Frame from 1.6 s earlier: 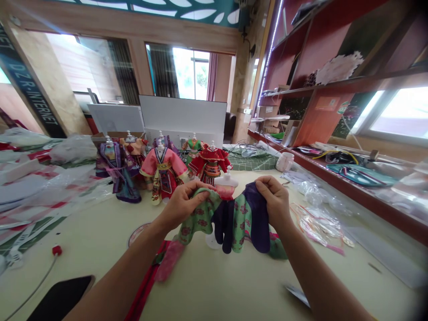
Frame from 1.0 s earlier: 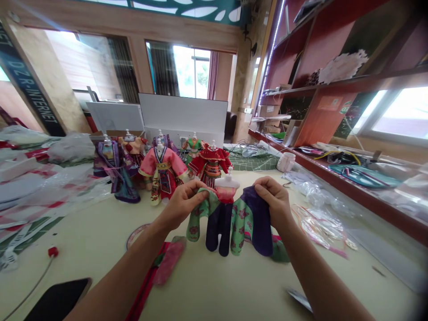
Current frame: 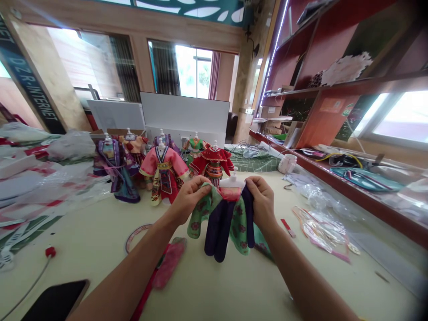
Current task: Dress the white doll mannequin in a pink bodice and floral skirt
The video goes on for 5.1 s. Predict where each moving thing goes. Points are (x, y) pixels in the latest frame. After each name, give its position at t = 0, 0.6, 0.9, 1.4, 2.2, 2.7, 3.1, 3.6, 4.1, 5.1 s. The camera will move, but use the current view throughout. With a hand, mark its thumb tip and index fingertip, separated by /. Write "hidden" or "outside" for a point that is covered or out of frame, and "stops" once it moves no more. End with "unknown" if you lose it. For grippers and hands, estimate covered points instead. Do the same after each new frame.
white doll mannequin with pink bodice: (231, 192) (227, 193) (226, 193) (223, 195) (223, 196) (221, 196) (221, 197) (219, 200) (217, 198) (205, 202)
green floral and navy skirt: (223, 223) (220, 226) (218, 226) (215, 228) (216, 231) (217, 231) (215, 232) (214, 235) (211, 236) (209, 250)
left hand: (215, 185)/(211, 187) (223, 186)/(219, 184) (224, 189)/(223, 185) (217, 190)/(212, 189) (211, 197)/(205, 197) (216, 193)/(211, 190) (220, 197)/(221, 185) (221, 199)/(210, 168) (204, 190)/(206, 186) (214, 211)/(211, 208)
right hand: (247, 179)/(247, 183) (229, 189)/(228, 185) (227, 191)/(225, 186) (230, 188)/(228, 186) (232, 185)/(231, 186) (229, 185)/(227, 186) (227, 188)/(225, 186) (223, 188)/(221, 186) (227, 190)/(224, 187) (230, 200)/(227, 197)

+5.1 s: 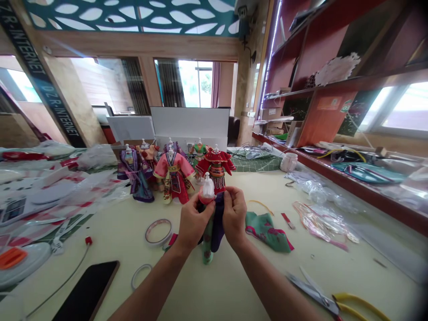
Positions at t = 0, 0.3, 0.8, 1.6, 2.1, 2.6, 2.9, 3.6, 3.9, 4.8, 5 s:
green floral and navy skirt: (212, 231) (213, 229) (215, 231) (213, 233) (216, 232) (217, 234) (217, 236) (212, 242) stops
left hand: (215, 201)/(213, 199) (214, 201)/(212, 197) (214, 202)/(207, 185) (215, 202)/(207, 185) (216, 203)/(211, 184) (217, 203)/(210, 183) (217, 204)/(211, 185) stops
right hand: (227, 192)/(225, 190) (227, 195)/(226, 192) (237, 197)/(228, 195) (227, 197)/(226, 202) (231, 195)/(227, 195) (223, 205)/(223, 203) (223, 204)/(222, 205) (221, 204)/(219, 205) (222, 208)/(219, 206) (223, 206)/(216, 204) (222, 209)/(215, 205)

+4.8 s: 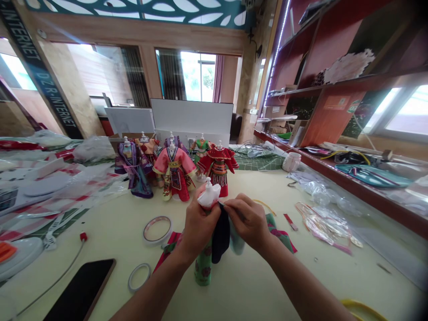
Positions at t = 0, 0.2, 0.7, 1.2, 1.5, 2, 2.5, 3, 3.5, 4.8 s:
white doll mannequin with pink bodice: (209, 198) (208, 198) (208, 197) (209, 197) (211, 197) (213, 197) (214, 197) (216, 198) (216, 198) (226, 208)
green floral and navy skirt: (215, 243) (214, 242) (213, 242) (213, 243) (210, 248) (212, 245) (208, 248) (210, 248) (213, 246) (218, 253)
left hand: (218, 202)/(214, 184) (217, 201)/(214, 186) (218, 200)/(212, 187) (219, 200)/(211, 183) (220, 202)/(212, 183) (218, 210)/(218, 198) (219, 210)/(218, 195) (220, 212)/(220, 202) (218, 211)/(220, 201) (221, 221)/(224, 208)
right hand: (228, 207)/(221, 204) (227, 210)/(219, 205) (225, 207)/(218, 206) (225, 212)/(217, 204) (225, 215)/(219, 206) (228, 216)/(221, 208) (222, 226)/(224, 210) (226, 215)/(228, 215) (231, 214)/(225, 217) (225, 220)/(219, 207)

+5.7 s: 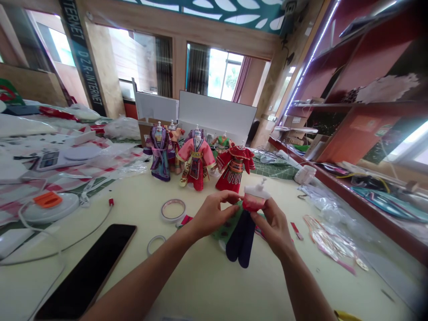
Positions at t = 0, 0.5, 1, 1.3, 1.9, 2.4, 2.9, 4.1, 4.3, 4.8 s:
white doll mannequin with pink bodice: (253, 201) (254, 200) (255, 200) (255, 200) (248, 200) (248, 200) (248, 200) (242, 196) stops
green floral and navy skirt: (239, 235) (240, 235) (238, 233) (241, 231) (241, 228) (237, 227) (239, 230) (253, 237) stops
left hand: (238, 207)/(243, 198) (240, 208)/(242, 204) (237, 202)/(239, 199) (235, 211)/(230, 206) (223, 210)/(224, 213) (224, 201)/(222, 199) (240, 207)/(233, 191) (248, 205)/(247, 185) (250, 205)/(246, 182) (254, 212)/(247, 186)
right hand: (252, 210)/(251, 201) (249, 209)/(251, 199) (255, 208)/(256, 192) (272, 200)/(266, 188) (261, 223)/(255, 222) (258, 225)/(252, 221) (257, 227)/(252, 218) (263, 219)/(263, 209) stops

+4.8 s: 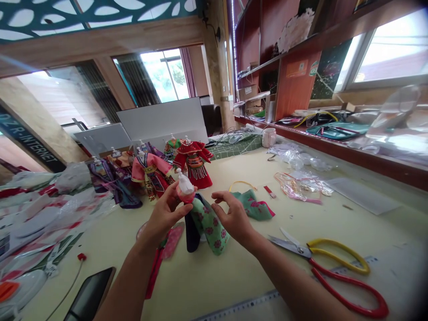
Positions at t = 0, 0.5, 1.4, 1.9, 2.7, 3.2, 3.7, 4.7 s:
green floral and navy skirt: (204, 225) (202, 226) (201, 229) (200, 229) (201, 229) (200, 229) (201, 228) (197, 233)
left hand: (194, 204)/(188, 182) (195, 202)/(187, 181) (191, 203)/(194, 187) (191, 202)/(191, 181) (192, 203)/(191, 181) (183, 197)/(184, 174) (183, 192)/(185, 171) (193, 198)/(188, 179)
right hand: (215, 205)/(212, 197) (213, 206)/(210, 200) (206, 219)/(199, 197) (205, 219)/(198, 198) (206, 219)/(203, 198) (206, 218)/(204, 197) (206, 216)/(203, 196) (202, 213)/(204, 186)

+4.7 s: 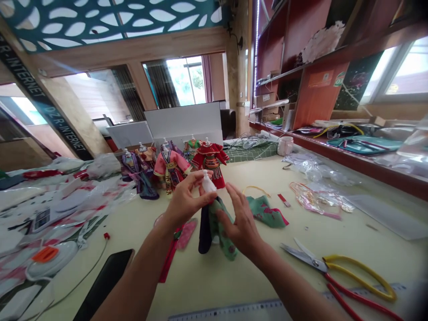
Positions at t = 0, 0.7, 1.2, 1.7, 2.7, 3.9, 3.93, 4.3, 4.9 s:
white doll mannequin with pink bodice: (208, 189) (209, 190) (206, 190) (207, 181) stops
green floral and navy skirt: (215, 227) (210, 228) (207, 226) (207, 210) stops
small pink fabric piece: (187, 233) (187, 233) (187, 233) (187, 233) (187, 233) (176, 237) (174, 239) (207, 274) (221, 249)
left hand: (217, 194)/(213, 176) (221, 184)/(212, 174) (212, 173)/(213, 182) (209, 164)/(211, 170) (204, 166)/(197, 157) (163, 233)/(169, 231) (164, 235)/(170, 233) (198, 252)/(205, 257) (210, 253)/(215, 231)
right hand: (222, 209)/(226, 184) (240, 211)/(242, 194) (245, 217)/(246, 205) (244, 217)/(246, 206) (236, 230)/(233, 221) (234, 230)/(232, 222) (234, 230)/(233, 222) (227, 240)/(220, 232) (216, 247)/(218, 252)

